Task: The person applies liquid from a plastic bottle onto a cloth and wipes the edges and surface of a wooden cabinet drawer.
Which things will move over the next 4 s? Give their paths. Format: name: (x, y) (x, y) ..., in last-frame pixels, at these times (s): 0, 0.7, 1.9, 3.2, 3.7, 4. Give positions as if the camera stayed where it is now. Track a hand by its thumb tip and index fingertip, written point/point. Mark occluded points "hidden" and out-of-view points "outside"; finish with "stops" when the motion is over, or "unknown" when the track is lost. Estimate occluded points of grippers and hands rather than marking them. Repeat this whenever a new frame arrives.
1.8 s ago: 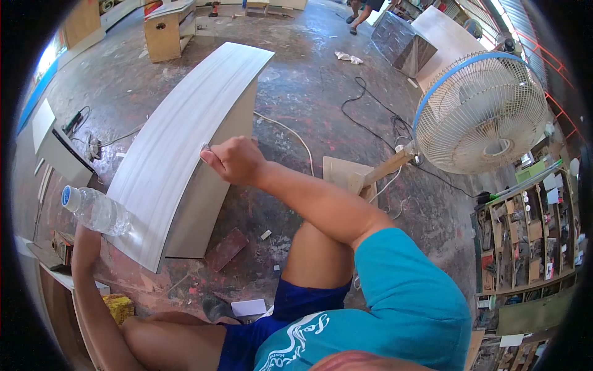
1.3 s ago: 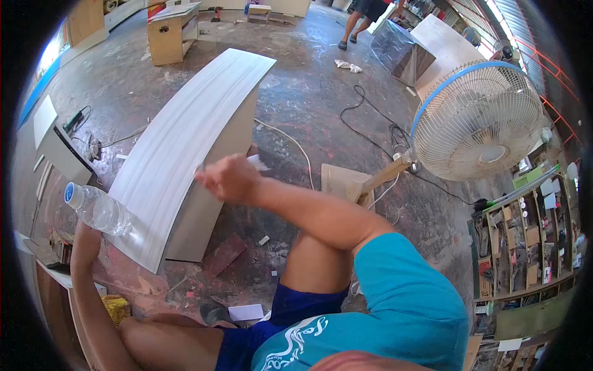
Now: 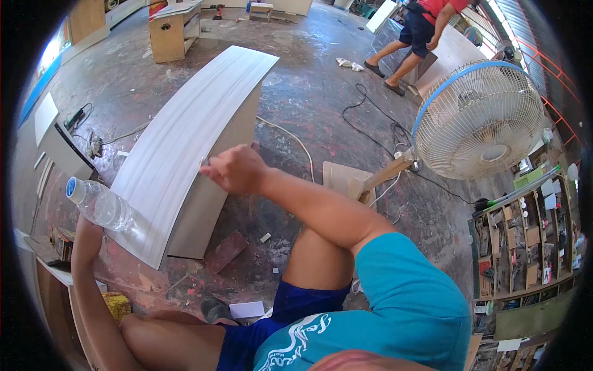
small white cloth: (206, 162) (206, 165) (197, 183) (199, 171) (208, 149) (197, 182)
right hand: (204, 171)/(224, 173) (203, 170)/(224, 172) (198, 189)/(216, 189) (196, 177)/(215, 183) (207, 154)/(220, 165) (194, 190)/(214, 193)

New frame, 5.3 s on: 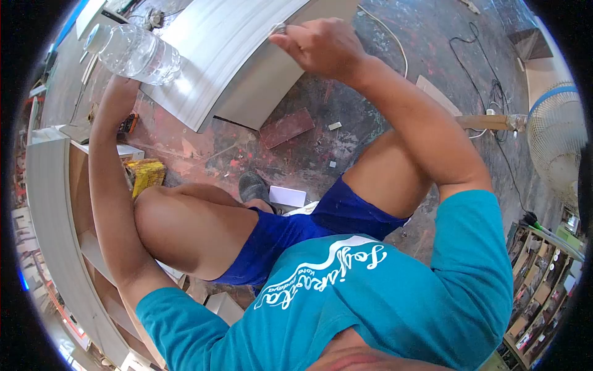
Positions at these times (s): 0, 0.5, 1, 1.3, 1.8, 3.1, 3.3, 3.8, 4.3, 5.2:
small white cloth: (278, 30) (285, 20) (297, 12) (290, 20) (281, 31) (294, 17) (275, 38) (295, 13) outside (293, 11)
left hand: (140, 68)/(142, 56) (137, 75)/(143, 54) (140, 72)/(147, 53) (151, 67)/(157, 53) (158, 55)/(162, 44) (142, 67)/(147, 63) (145, 66)/(148, 66) (144, 67)/(148, 67) (146, 66)/(150, 57) (144, 68)/(150, 53)
right hand: (277, 37)/(300, 41) (285, 28)/(312, 34) (291, 22)/(316, 30) (318, 25)/(312, 18) (280, 33)/(303, 38) (287, 25)/(310, 30) (274, 40)/(299, 45) (290, 16)/(312, 28) (307, 3)/(321, 20) (285, 15)/(304, 28)

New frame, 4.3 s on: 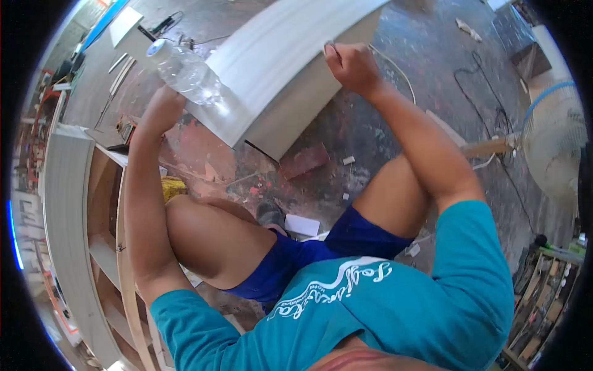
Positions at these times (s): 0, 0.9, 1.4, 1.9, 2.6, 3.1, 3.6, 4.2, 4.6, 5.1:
small white cloth: (330, 45) (313, 55) (278, 91) (263, 107) (294, 75) (315, 56) (338, 54) (321, 60) (309, 78) (309, 68)
left hand: (186, 88)/(190, 81) (185, 90)/(190, 77) (182, 86)/(184, 77) (185, 88)/(194, 78) (186, 89)/(190, 76) (179, 92)/(181, 84) (182, 89)/(185, 82) (201, 69)/(202, 65) stops
right hand: (324, 49)/(335, 63) (307, 58)/(322, 70) (279, 93)/(300, 100) (261, 111)/(284, 115) (325, 43)/(338, 53) (316, 51)/(326, 65) (338, 35)/(350, 51) (328, 50)/(330, 46) (310, 74)/(312, 81) (309, 67)/(319, 75)

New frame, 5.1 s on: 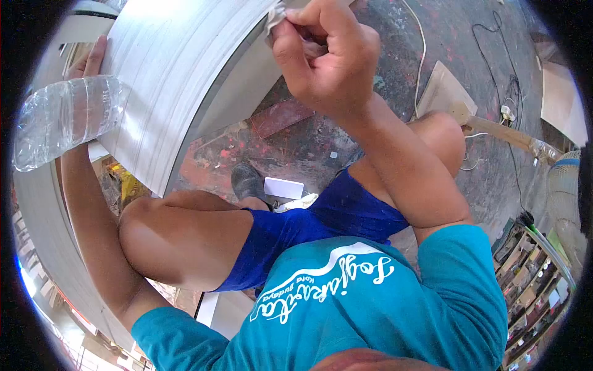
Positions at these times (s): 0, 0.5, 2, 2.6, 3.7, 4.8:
small white cloth: (277, 19) (276, 20) (249, 62) (314, 29) (230, 72) (203, 117)
left hand: (109, 49)/(114, 40) (110, 48)/(114, 41) (104, 56)/(107, 53) (98, 54)/(101, 53) (103, 32)/(112, 50) (98, 38)/(109, 53)
right hand: (277, 16)/(301, 32) (280, 6)/(303, 23) (245, 39)/(272, 51) (276, 12)/(295, 24) (227, 71)/(244, 72) (202, 121)/(212, 117)

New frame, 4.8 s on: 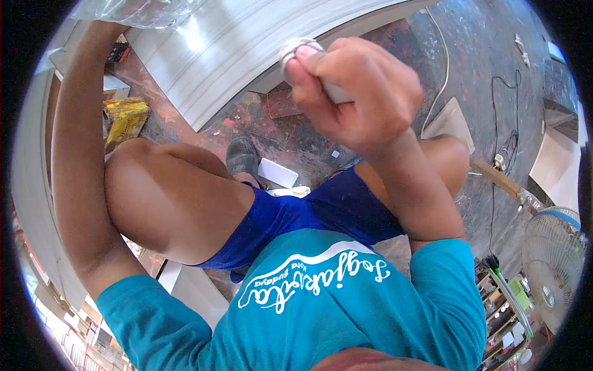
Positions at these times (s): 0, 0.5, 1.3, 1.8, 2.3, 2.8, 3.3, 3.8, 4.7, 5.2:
small white cloth: (306, 58) (341, 39) (327, 51) (312, 50) (326, 51) (334, 49) (336, 48) (322, 57) (364, 21) (365, 25)
right hand: (301, 61)/(318, 62) (317, 39)/(340, 47) (308, 56)/(335, 68) (295, 57)/(318, 66) (324, 41)/(347, 57) (343, 44)/(357, 62) (339, 43)/(352, 60) (326, 51)/(340, 73) (371, 18)/(377, 47) (371, 20)/(373, 47)

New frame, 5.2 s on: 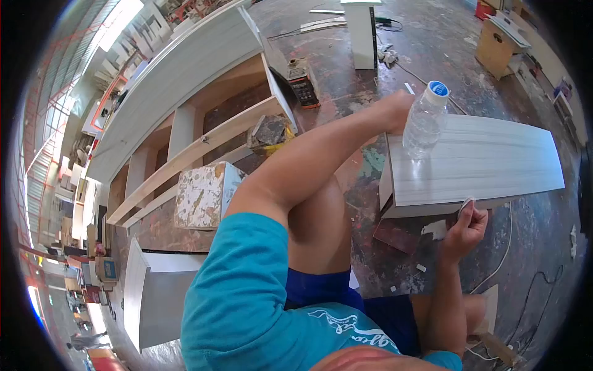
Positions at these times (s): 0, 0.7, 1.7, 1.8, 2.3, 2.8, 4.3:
small white cloth: (467, 205) (460, 209) (459, 206) (448, 208) (461, 208) (477, 206) (486, 205)
left hand: (422, 127)/(424, 117) (420, 126)/(425, 116) (423, 113)/(413, 113) (423, 118)/(417, 108) (423, 121)/(424, 116) (423, 130)/(427, 122) (422, 131)/(428, 120)
right hand: (470, 203)/(465, 216) (466, 208)/(459, 219) (465, 202)/(455, 217) (455, 204)/(448, 219) (467, 202)/(458, 218) (483, 200)/(474, 218) (493, 200)/(481, 202)

